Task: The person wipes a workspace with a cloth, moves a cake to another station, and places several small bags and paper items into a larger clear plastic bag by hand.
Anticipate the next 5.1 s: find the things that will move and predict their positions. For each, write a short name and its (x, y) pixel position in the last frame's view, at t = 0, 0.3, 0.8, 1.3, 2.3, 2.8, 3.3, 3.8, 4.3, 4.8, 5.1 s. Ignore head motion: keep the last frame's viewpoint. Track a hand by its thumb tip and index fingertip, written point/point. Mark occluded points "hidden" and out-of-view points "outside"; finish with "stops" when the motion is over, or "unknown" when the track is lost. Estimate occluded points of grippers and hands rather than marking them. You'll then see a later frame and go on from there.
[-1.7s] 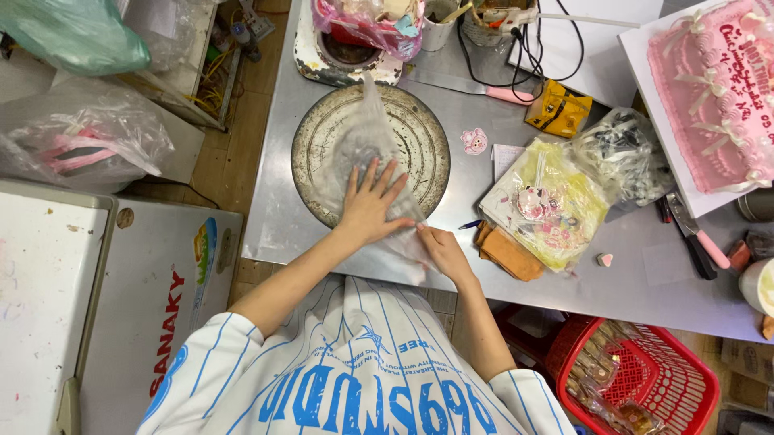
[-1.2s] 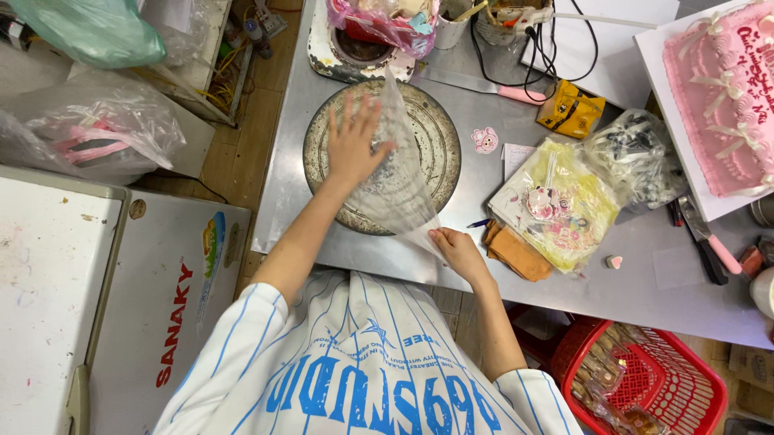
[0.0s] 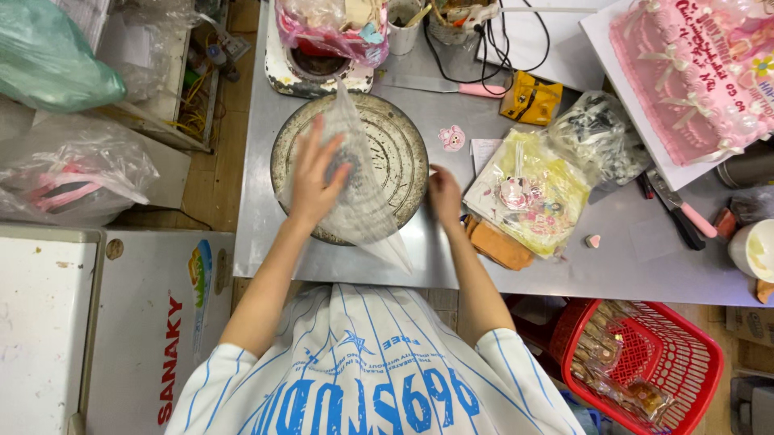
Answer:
clear triangular piping bag: (341, 179) (338, 167) (338, 167) (338, 167) (338, 167) (312, 185) (310, 191) (303, 186) stops
round metal cake turntable: (350, 167) (350, 167) (344, 165) (319, 182) (321, 191) stops
small metal piping tip: (433, 173) (519, 190) hidden hidden (407, 104) (421, 107) stops
pink-handled icing spatula: (445, 86) (445, 86) (445, 86) (445, 86) (445, 86) (445, 84) (474, 108) (417, 194) (468, 196) stops
large clear bag of yellow and white decorations: (530, 193) (530, 193) (530, 193) (530, 193) (530, 193) (530, 193) (530, 193) (530, 193) (530, 193) (550, 196) (552, 199)
small clear packet of cake toppers: (518, 187) (518, 187) (513, 183) (515, 191) (518, 191) (518, 191) (518, 191) (518, 191) (537, 194) (579, 211) (592, 207)
left hand: (349, 165)/(344, 136) (275, 208)/(264, 196) (313, 219)/(315, 218) (283, 241)/(291, 237) (317, 270)/(314, 250) (355, 257)/(356, 237) (364, 249)/(361, 229) (379, 246)/(385, 229) (418, 256)/(425, 239) (507, 208)/(502, 180) (508, 191)/(492, 174)
right hand: (431, 178)/(433, 168) (534, 186)/(525, 183) (503, 186)/(534, 186) (504, 198)/(531, 192) (406, 107)/(402, 94) (468, 102)/(469, 86) (490, 137)/(492, 127) (416, 240)/(421, 221) (513, 199)/(546, 181) (551, 226)/(604, 211) (571, 233)/(583, 216)

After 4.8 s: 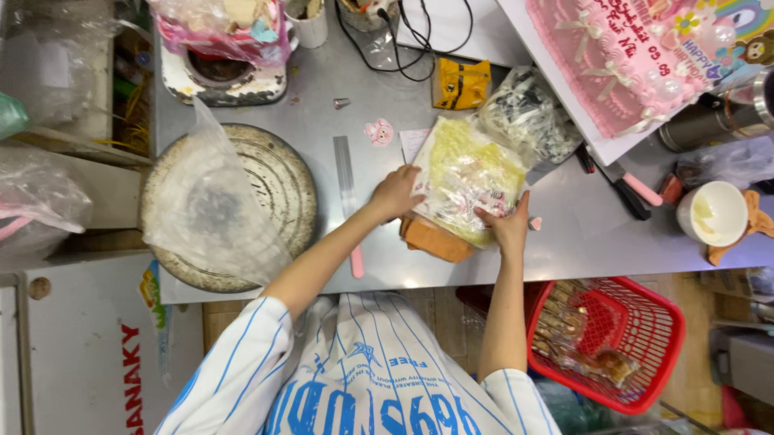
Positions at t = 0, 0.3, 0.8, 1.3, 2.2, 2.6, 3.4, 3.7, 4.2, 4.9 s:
large clear bag of yellow and white decorations: (467, 179) (470, 182) (449, 204) (432, 230) (398, 208) (348, 249) (340, 223) (340, 273) (321, 273) (296, 265)
small clear packet of cake toppers: (481, 196) (492, 191) (473, 216) (442, 257) (388, 255) (311, 341) (385, 349) (324, 349) (311, 308) hidden
left hand: (426, 196)/(419, 167) (426, 178)/(411, 161) (398, 207)/(393, 178) (373, 206)/(402, 164) (337, 225)/(362, 203) (335, 263)/(331, 241) (309, 220)/(310, 200) (321, 229)/(313, 211) (276, 240)/(279, 236) (238, 253)/(256, 202)
right hand: (475, 209)/(529, 188) (494, 214)/(509, 195) (475, 228)/(490, 207) (477, 267)/(479, 242) (429, 221)/(425, 206) (401, 286)/(391, 263) (495, 293)/(481, 255) (432, 276)/(411, 261) (376, 267)/(343, 242) (372, 143)/(385, 117)

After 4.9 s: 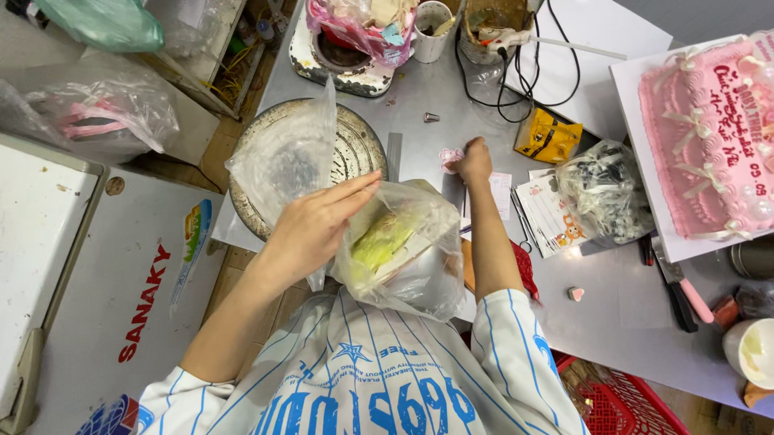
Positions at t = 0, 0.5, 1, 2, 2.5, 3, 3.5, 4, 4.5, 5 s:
large clear bag of yellow and white decorations: (399, 248) (400, 243) (443, 242) (493, 236) (512, 246) (505, 251) (509, 267) (504, 275) (486, 243) (417, 218)
small clear packet of cake toppers: hidden hidden hidden hidden hidden hidden hidden hidden (454, 266) (406, 250)
pink bunny paper cutout: (452, 160) (452, 227) hidden hidden hidden (532, 254) (540, 252) (520, 250) (504, 248) (446, 205)
left hand: (341, 220)/(376, 182) (385, 209)/(419, 180) (433, 215)/(465, 175) (402, 220)/(436, 206) (447, 243)/(471, 183) (464, 207)/(451, 223) (439, 281)/(466, 243) (456, 266)/(472, 244) (455, 221)/(449, 210) (365, 230)/(367, 215)
right hand: (447, 166)/(468, 147) (479, 233)/(481, 226) (549, 251)/(545, 243) (560, 256)/(518, 228) (597, 264)/(581, 255) (567, 276)/(570, 276) (575, 282)/(591, 264) (573, 278)/(577, 273) (535, 259)/(549, 252) (562, 231)/(569, 232)

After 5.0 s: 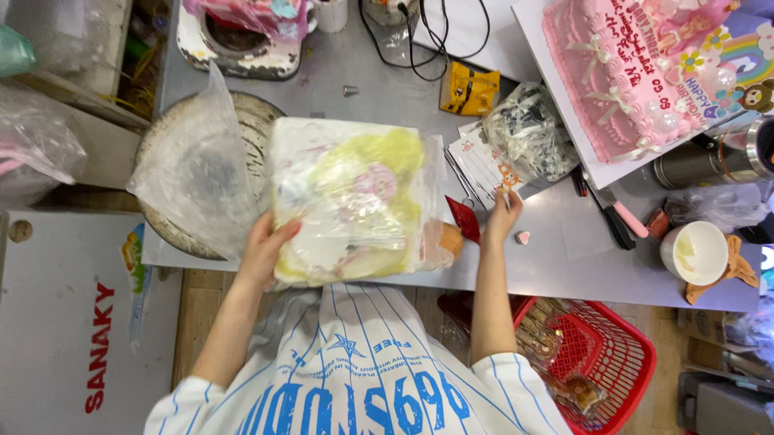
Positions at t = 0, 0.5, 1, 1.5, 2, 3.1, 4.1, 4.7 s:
large clear bag of yellow and white decorations: (348, 202) (273, 197) (288, 199) (301, 183) (377, 203) (471, 283) (457, 264) (569, 298)
small clear packet of cake toppers: (345, 236) (280, 236) (288, 233) (304, 215) hidden hidden hidden hidden
pink bunny paper cutout: (375, 182) (293, 171) (303, 172) (336, 157) hidden hidden hidden hidden
packet of cartoon bear topper sheets: (486, 163) (462, 132) (469, 133) (410, 192) (362, 220) (489, 314) (472, 286) (600, 304)
left hand: (295, 225)/(297, 209) (223, 240)/(223, 220) (231, 234)/(233, 214) (266, 212)/(268, 198) (326, 233)/(330, 224) (453, 288)/(459, 268) (446, 265)/(443, 251) (426, 263)/(428, 247)
right hand: (502, 184)/(510, 183) (495, 152)/(490, 159) (495, 153)/(489, 150) (455, 223)/(444, 206) (417, 227)/(453, 180) (487, 351)/(502, 327) (490, 319)/(487, 301) (592, 327)/(588, 307)

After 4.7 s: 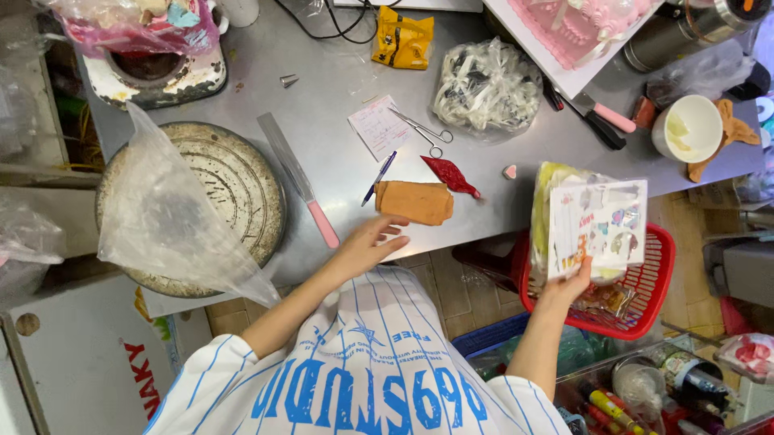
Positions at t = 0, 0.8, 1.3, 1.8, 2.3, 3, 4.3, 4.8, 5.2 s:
clear triangular piping bag: (166, 217) (181, 202) (224, 172) (206, 212) (149, 240) outside hidden hidden hidden
pink-handled icing spatula: (301, 184) (301, 184) (301, 184) (301, 184) (301, 184) (301, 184) (301, 184) (289, 207) (309, 163)
large clear bag of yellow and white decorations: (566, 230) (585, 168) stops
packet of cartoon bear topper sheets: (597, 227) (596, 164) stops
left hand: (407, 241)/(406, 222) (264, 229)/(214, 207) (242, 233)/(200, 221) (240, 263)/(215, 244) (150, 291)/(93, 267) outside (116, 369)/(112, 344) (217, 330)/(219, 305) (214, 293)/(221, 269)
right hand: (595, 251)/(588, 231) (481, 214)/(508, 199) (354, 233)/(357, 218) (284, 274)/(284, 271) (175, 279)/(174, 262) outside (171, 353)/(161, 340) (311, 257)/(313, 238) (323, 215)/(319, 187)

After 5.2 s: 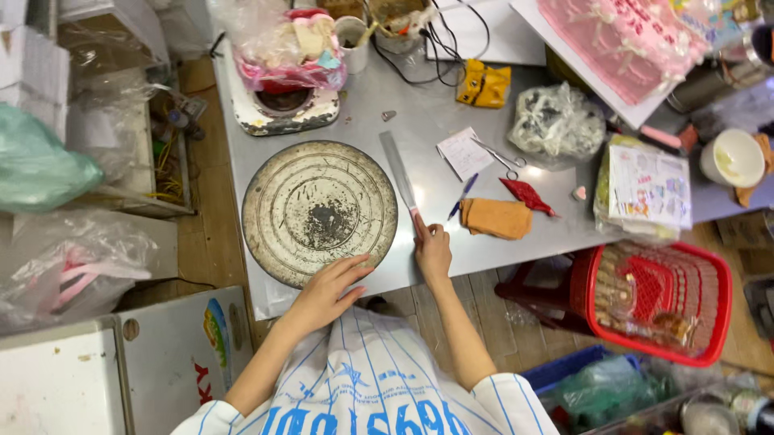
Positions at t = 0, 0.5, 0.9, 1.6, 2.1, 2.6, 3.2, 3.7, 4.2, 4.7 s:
pink-handled icing spatula: (408, 196) (425, 187) stops
small empty clear cellophane bag: hidden hidden (446, 126) (488, 168) (433, 178) (380, 264) (251, 389) (269, 363) (354, 218) (335, 8)
left hand: (362, 292)/(370, 271) (397, 254)/(404, 235) (445, 233)/(445, 215) (501, 193)/(474, 153) (457, 188)/(451, 178) (353, 271)/(356, 257) (243, 398)/(222, 384) (242, 375)/(237, 378) (343, 239)/(338, 233) (322, 192)/(314, 182)
right hand: (417, 242)/(417, 216) (449, 188)/(446, 176) (455, 138)/(447, 125) (503, 162)/(505, 133) (473, 201)/(467, 190) (408, 240)/(396, 231) (270, 379)/(259, 349) (297, 348)/(278, 353) (369, 224)/(360, 204) (348, 0)/outside

